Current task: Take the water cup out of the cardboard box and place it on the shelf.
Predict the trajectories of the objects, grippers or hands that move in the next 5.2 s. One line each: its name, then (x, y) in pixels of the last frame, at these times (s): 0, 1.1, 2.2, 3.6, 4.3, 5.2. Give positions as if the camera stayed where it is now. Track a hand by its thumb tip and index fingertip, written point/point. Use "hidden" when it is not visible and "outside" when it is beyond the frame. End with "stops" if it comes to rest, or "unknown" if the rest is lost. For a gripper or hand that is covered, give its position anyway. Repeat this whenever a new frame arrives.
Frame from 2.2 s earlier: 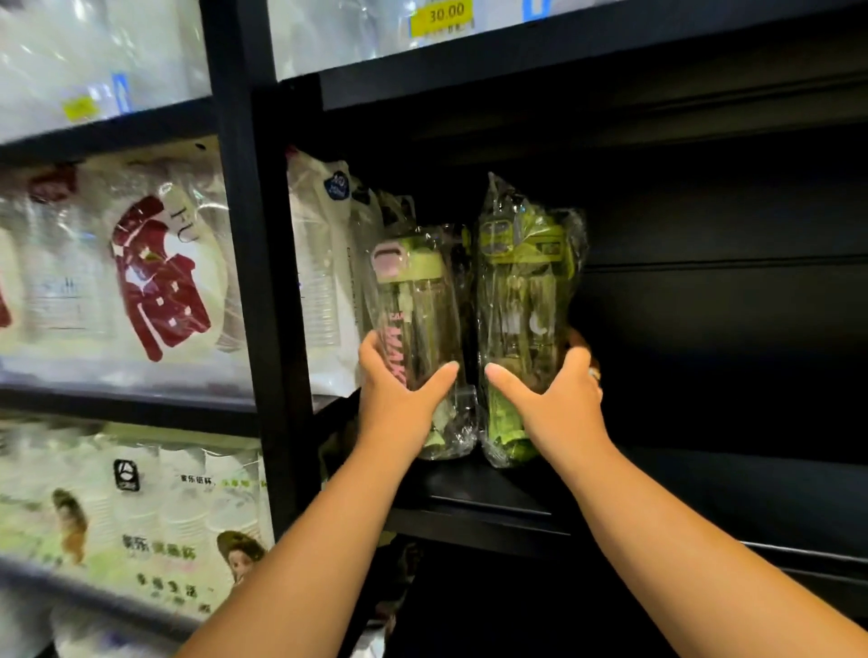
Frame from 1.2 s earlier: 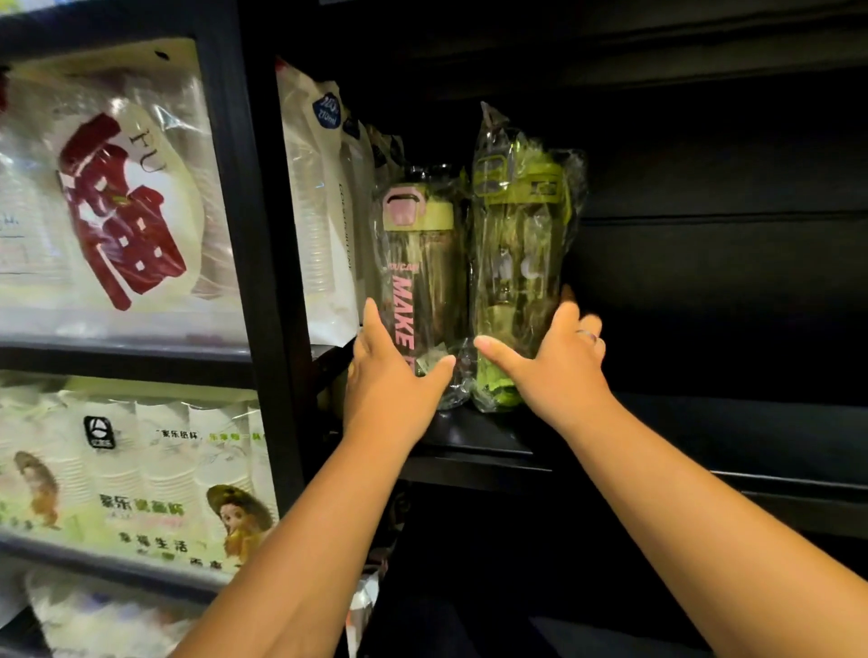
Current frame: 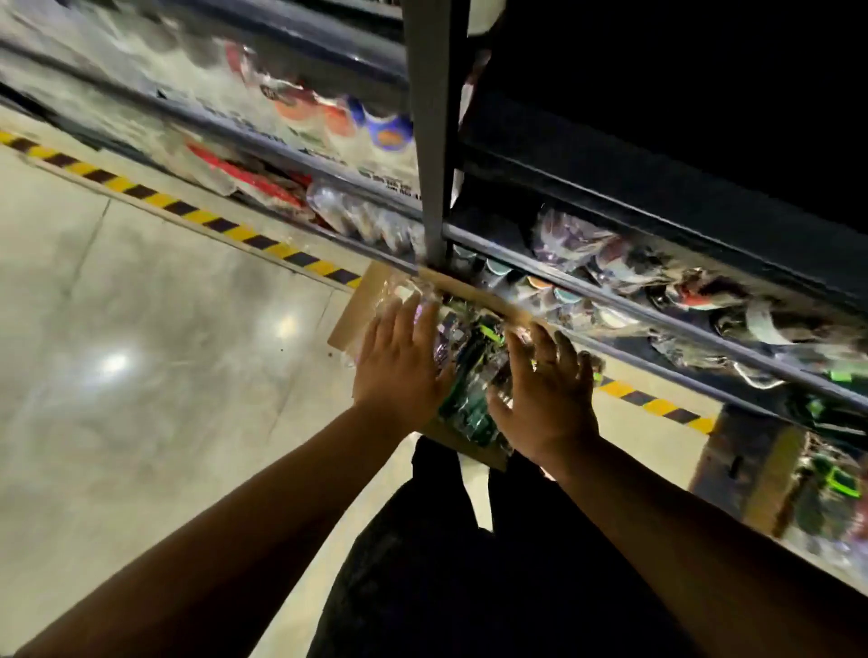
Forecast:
dark purple bottle with grey band: hidden (446, 354) (471, 380) hidden hidden hidden
black-green bottle with white scale marks: (481, 396) (481, 396) (524, 397) hidden hidden hidden
left hand: (454, 357)/(426, 301) (450, 382)/(418, 347) (494, 392)/(460, 362) unknown
right hand: (487, 395)/(510, 332) (483, 411)/(503, 379) (499, 393)/(544, 382) unknown

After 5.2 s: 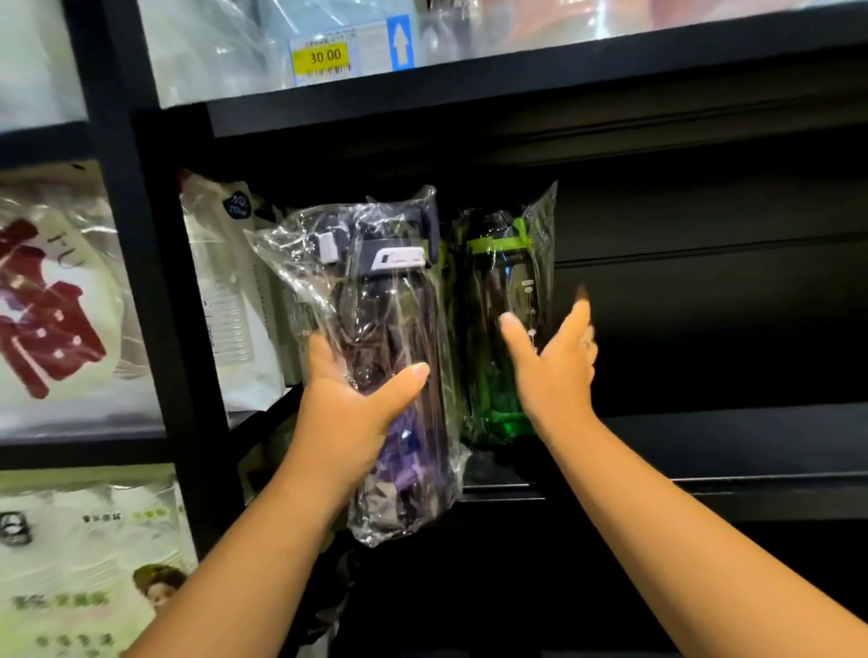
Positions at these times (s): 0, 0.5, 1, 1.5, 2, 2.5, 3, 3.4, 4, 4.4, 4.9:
dark purple bottle with grey band: (393, 366) (588, 348) (614, 323) (606, 323) (614, 343) stops
left hand: (433, 369)/(338, 306) (577, 289)/(550, 283) (537, 423)/(535, 423) (541, 433)/(540, 442) (555, 628)/(516, 545) outside outside outside outside outside outside
right hand: (499, 316)/(574, 290) (575, 386)/(606, 302) (586, 362)/(649, 308) (577, 361)/(649, 320) (595, 631)/(614, 516) outside outside outside outside outside outside

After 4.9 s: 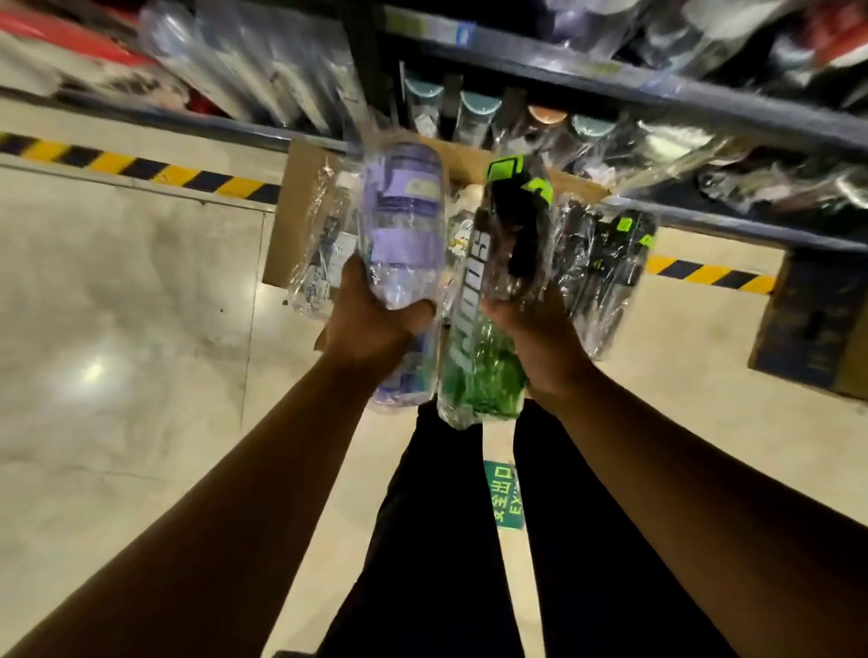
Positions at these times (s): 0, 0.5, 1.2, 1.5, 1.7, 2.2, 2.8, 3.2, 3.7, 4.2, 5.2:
left hand: (438, 308)/(398, 258) outside unknown

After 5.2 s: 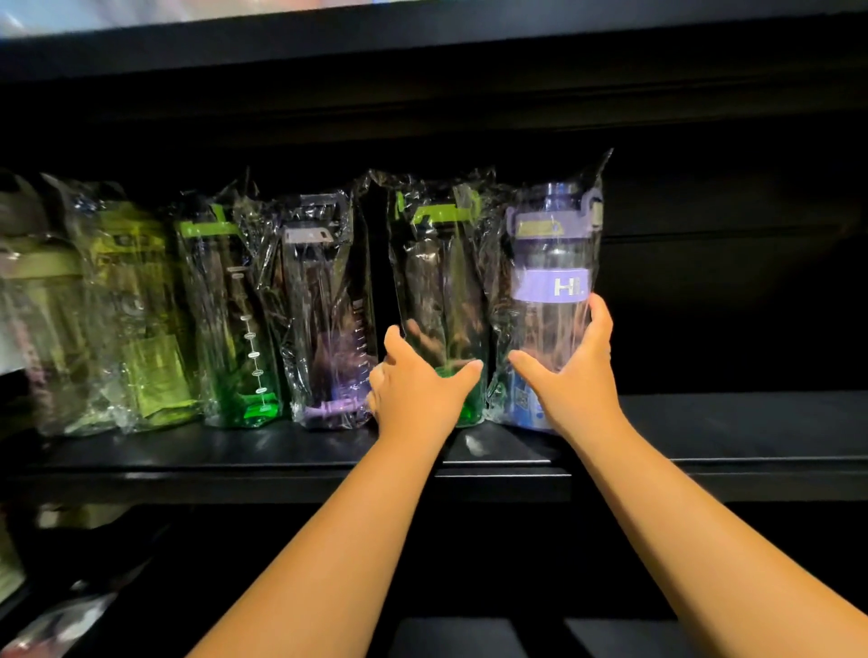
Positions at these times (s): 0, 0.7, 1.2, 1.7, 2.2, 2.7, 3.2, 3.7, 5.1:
clear bottle with lavender lid and band: (549, 309) (525, 308) (520, 317) stops
black-green bottle with 'sport' lettering: (443, 309) (424, 306) (416, 317) stops
left hand: (479, 358)/(391, 324) (466, 368)/(383, 317) (391, 617)/(346, 521) outside outside outside outside outside outside
right hand: (511, 352)/(590, 289) (487, 356)/(567, 292) (427, 644)/(437, 528) outside outside outside outside outside outside

